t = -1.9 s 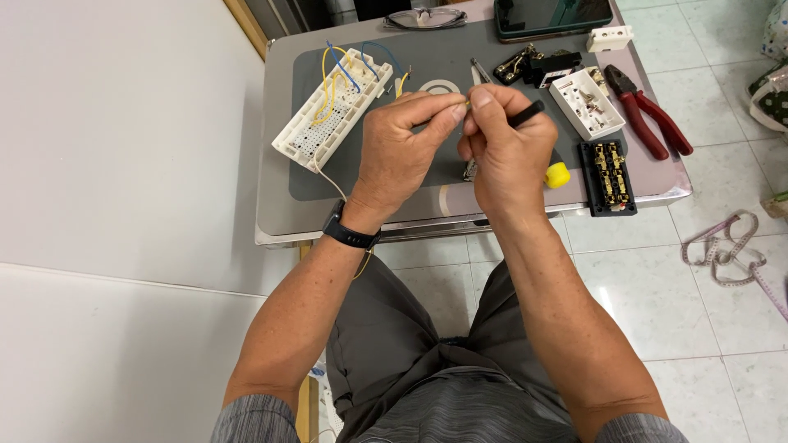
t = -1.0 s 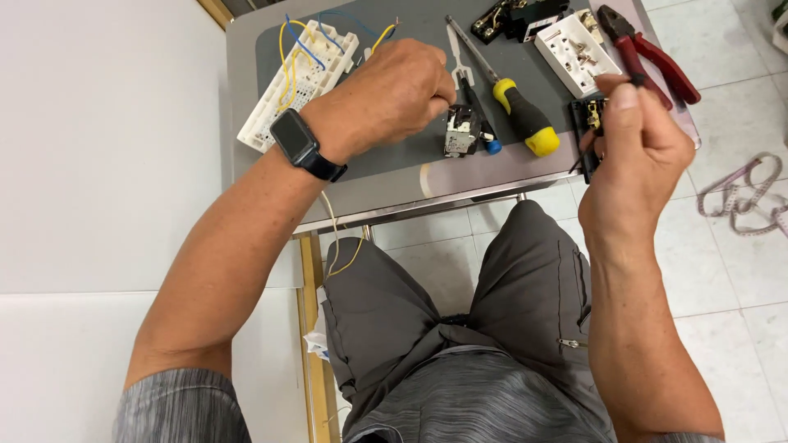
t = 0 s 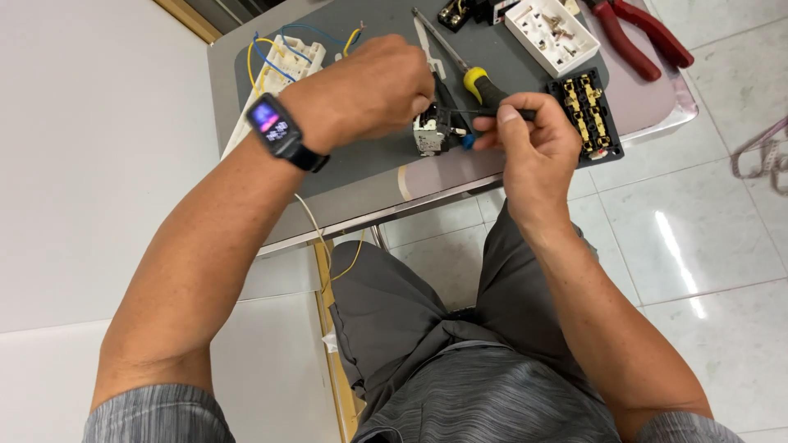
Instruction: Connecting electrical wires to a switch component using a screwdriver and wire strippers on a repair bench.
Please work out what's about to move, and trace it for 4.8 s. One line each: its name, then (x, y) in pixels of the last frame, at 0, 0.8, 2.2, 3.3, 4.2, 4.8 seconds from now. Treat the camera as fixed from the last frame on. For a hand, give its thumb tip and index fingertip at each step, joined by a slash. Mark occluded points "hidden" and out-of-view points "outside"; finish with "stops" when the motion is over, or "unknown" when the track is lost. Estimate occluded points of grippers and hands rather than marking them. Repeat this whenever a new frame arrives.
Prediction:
small black screwdriver: (500, 113) (476, 127) (459, 133) (460, 114) (451, 110) (445, 98)
black and grey switch component: (431, 130) (419, 131) (410, 136) (412, 136) (412, 137) (412, 130)
short yellow wire: (348, 47) (376, 61) (362, 71) (355, 72) (350, 73) (340, 91)
left hand: (411, 98)/(390, 102) (409, 110)/(424, 104) (389, 148)/(410, 110) (393, 148)/(405, 118) (390, 150)/(391, 129) (400, 150)/(406, 109)
right hand: (506, 107)/(500, 105) (481, 125)/(472, 124) (451, 132)/(453, 129) (444, 109)/(471, 124) (445, 100)/(467, 129) (440, 131)/(426, 102)

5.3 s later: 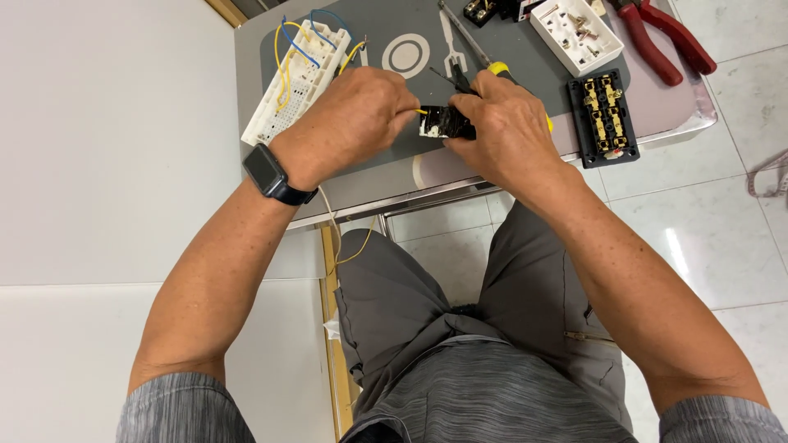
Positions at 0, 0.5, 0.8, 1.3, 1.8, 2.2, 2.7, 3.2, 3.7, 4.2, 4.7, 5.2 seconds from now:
small black screwdriver: (458, 85) hidden hidden hidden hidden hidden hidden hidden (468, 210) (468, 223) (467, 236) (509, 193)
black and grey switch component: (443, 122) (444, 103) (452, 109) stops
short yellow wire: (346, 63) (379, 76) (393, 50) (429, 74) (391, 57) stops
yellow wire joined to a white lead: (361, 249) (361, 249) (361, 249) (361, 249) (366, 257) (402, 281) (420, 297) (415, 205) (443, 203) (436, 211) (443, 213) (460, 209)
right hand: (455, 132)/(455, 102) (445, 125)/(452, 99) (444, 131)/(488, 120) (453, 123)/(481, 113) (532, 205)/(526, 190) (463, 277)/(456, 271) (431, 276)/(430, 278) (441, 234)/(438, 224) (432, 203)/(432, 200) (465, 193)/(469, 222) (445, 201)/(441, 193) (474, 193)/(448, 188)

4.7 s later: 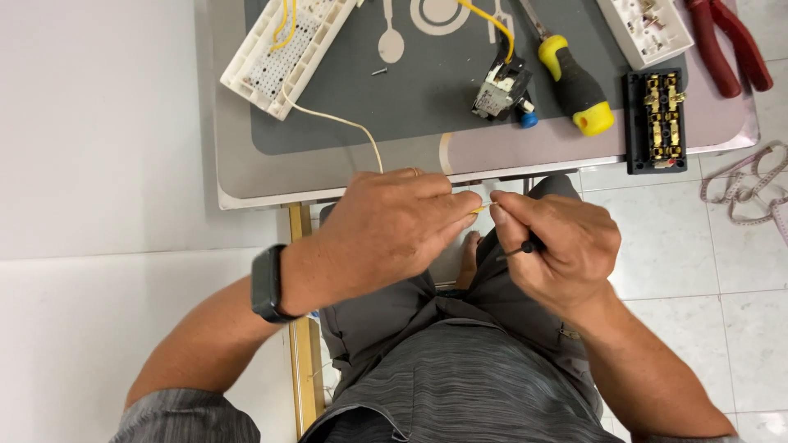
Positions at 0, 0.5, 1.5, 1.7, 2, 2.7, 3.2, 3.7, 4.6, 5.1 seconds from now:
small black screwdriver: (527, 247) (592, 208) (601, 202) (593, 164) (583, 115) (599, 115) (563, 109) (556, 116) (595, 110) (564, 59)
black and grey switch component: (501, 90) (501, 90) (501, 90) (501, 90) (501, 90) (495, 82) (484, 96) (486, 98) (490, 87) (485, 97)
short yellow wire: (490, 18) (490, 18) (490, 18) (490, 18) (490, 18) outside (418, 12) (417, 19) outside (418, 25)
yellow wire joined to a white lead: (478, 209) (515, 209) (527, 196) (509, 134) (385, 152) (407, 130) (396, 146) (395, 162) (364, 155) (395, 174)
left hand: (470, 213)/(455, 216) (512, 221)/(517, 226) (524, 201)/(531, 192) (489, 149)/(504, 141) (473, 60)/(427, 76) (495, 104)/(493, 88) (478, 124)/(501, 85) (482, 124)/(495, 88) (469, 82)/(434, 95) (480, 118)/(489, 77)
right hand: (503, 203)/(499, 193) (549, 202)/(511, 189) (547, 180)/(528, 194) (530, 137)/(559, 96) (543, 113)/(560, 82) (593, 117)/(612, 116) (578, 105)/(572, 111) (589, 104)/(565, 100) (570, 102)/(608, 93) (537, 56)/(543, 71)

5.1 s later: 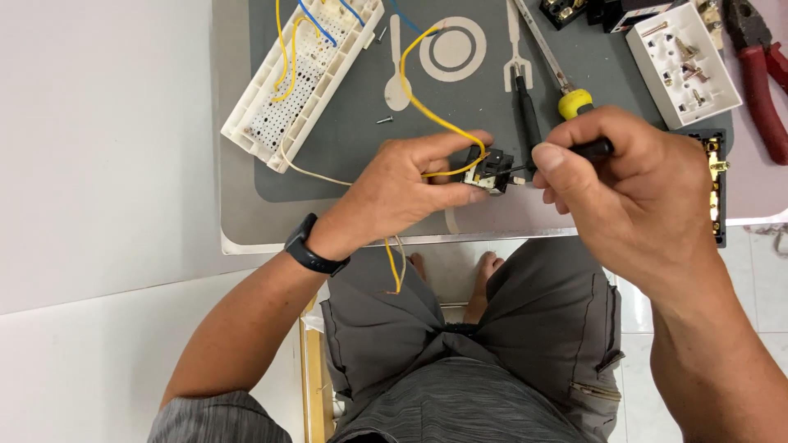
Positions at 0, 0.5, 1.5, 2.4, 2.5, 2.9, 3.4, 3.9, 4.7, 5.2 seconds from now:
small black screwdriver: (576, 153) (525, 162) (646, 224) (586, 209) (581, 209) (568, 208) (556, 215) (559, 220) (538, 236) (539, 232)
black and grey switch component: (490, 171) (482, 176) (486, 176) (501, 182) (498, 180) (503, 179) (508, 181) (511, 185) (512, 188) (506, 190)
short yellow wire: (415, 102) (417, 106) (418, 102) (424, 103) (431, 101) (426, 105) (417, 105) (427, 103) (428, 106) (421, 103)
yellow wire joined to a white lead: (389, 252) (392, 254) (342, 263) (376, 272) (378, 270) (384, 272) (396, 280) (400, 279) (398, 282) (389, 284)
left hand: (483, 197)/(495, 150) (483, 202)/(494, 149) (451, 175)/(453, 189) (465, 162)/(435, 194) (465, 166)/(442, 196) (474, 167)/(471, 178) (471, 180)/(485, 171) (475, 187)/(485, 177) (478, 186)/(492, 180) (469, 184)/(495, 181)
right hand: (546, 147)/(552, 162) (496, 165)/(509, 166) (679, 203)/(626, 174) (607, 205)/(607, 206) (598, 205)/(600, 205) (582, 204)/(585, 199) (563, 213)/(567, 206) (560, 218)/(562, 216) (535, 239)/(544, 235) (544, 241)/(551, 241)

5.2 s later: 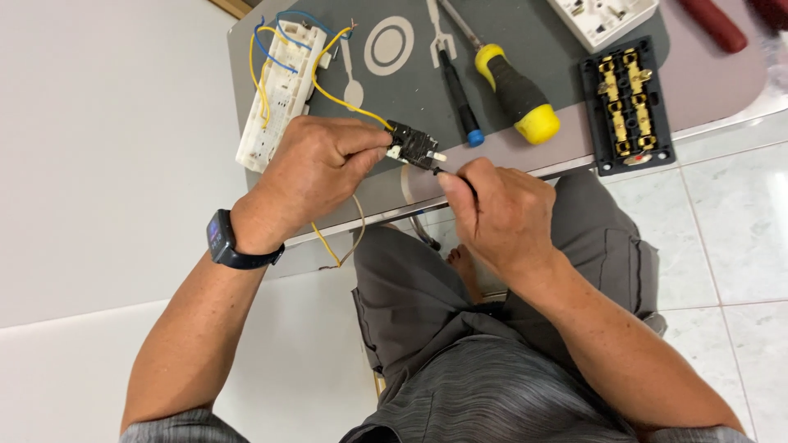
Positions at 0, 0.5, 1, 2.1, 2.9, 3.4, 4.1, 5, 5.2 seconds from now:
small black screwdriver: (443, 175) (444, 174) (447, 173) (460, 171) (461, 172) (461, 160) (416, 155) (427, 134) (416, 135)
black and grey switch component: (412, 145) (413, 146) (412, 147) (408, 146) (404, 155) (375, 152) (384, 170) (384, 33) (388, 36)
short yellow wire: (324, 92) (323, 94) (326, 96) (330, 94) (358, 78) (286, 134) (323, 150) (344, 90) (338, 96)
yellow wire joined to a white lead: (321, 237) (326, 239) (329, 240) (339, 240) (343, 251) (360, 251) (409, 260) (446, 149) (435, 144)
left hand: (379, 147)/(399, 140) (381, 148)/(399, 141) (380, 148)/(397, 143) (378, 140)/(387, 155) (380, 160)/(395, 129) (397, 167)/(375, 123) (400, 170)/(385, 163) (408, 36)/(393, 53) (399, 48)/(403, 60)
right hand: (440, 181)/(466, 183) (442, 176)/(460, 181) (437, 178)/(455, 170) (452, 159)/(456, 185) (453, 169)/(450, 187) (460, 163)/(455, 152) (405, 146)/(410, 133) (453, 129)/(440, 89) (448, 133)/(436, 96)

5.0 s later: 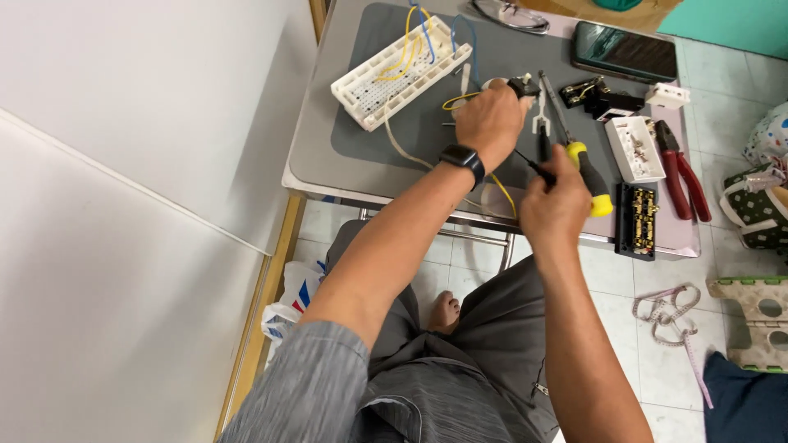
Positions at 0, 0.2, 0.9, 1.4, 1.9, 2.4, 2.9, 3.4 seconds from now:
small black screwdriver: (539, 171) (528, 167) (509, 168) stops
black and grey switch component: (522, 89) (524, 92) (529, 97) (529, 97) (529, 97) (529, 97) (507, 98) (504, 10)
white power strip on mounting board: (401, 71) (401, 71) (410, 58) (400, 84) (389, 93) (380, 88) (380, 72) (359, 33)
short yellow wire: (453, 101) (446, 102) (459, 90) (459, 90) (459, 90) (459, 90) (432, 88) outside
yellow wire joined to a white lead: (502, 190) (494, 182) (480, 151) (480, 151) (469, 150) (458, 144) (464, 148) (427, 22)
left hand: (526, 101)/(502, 103) (512, 103)/(504, 113) (403, 105)/(377, 40) (377, 83)/(392, 97) (363, 97)/(364, 115) (358, 90)/(339, 78) (391, 114)/(360, 45) (373, 66)/(339, 2)

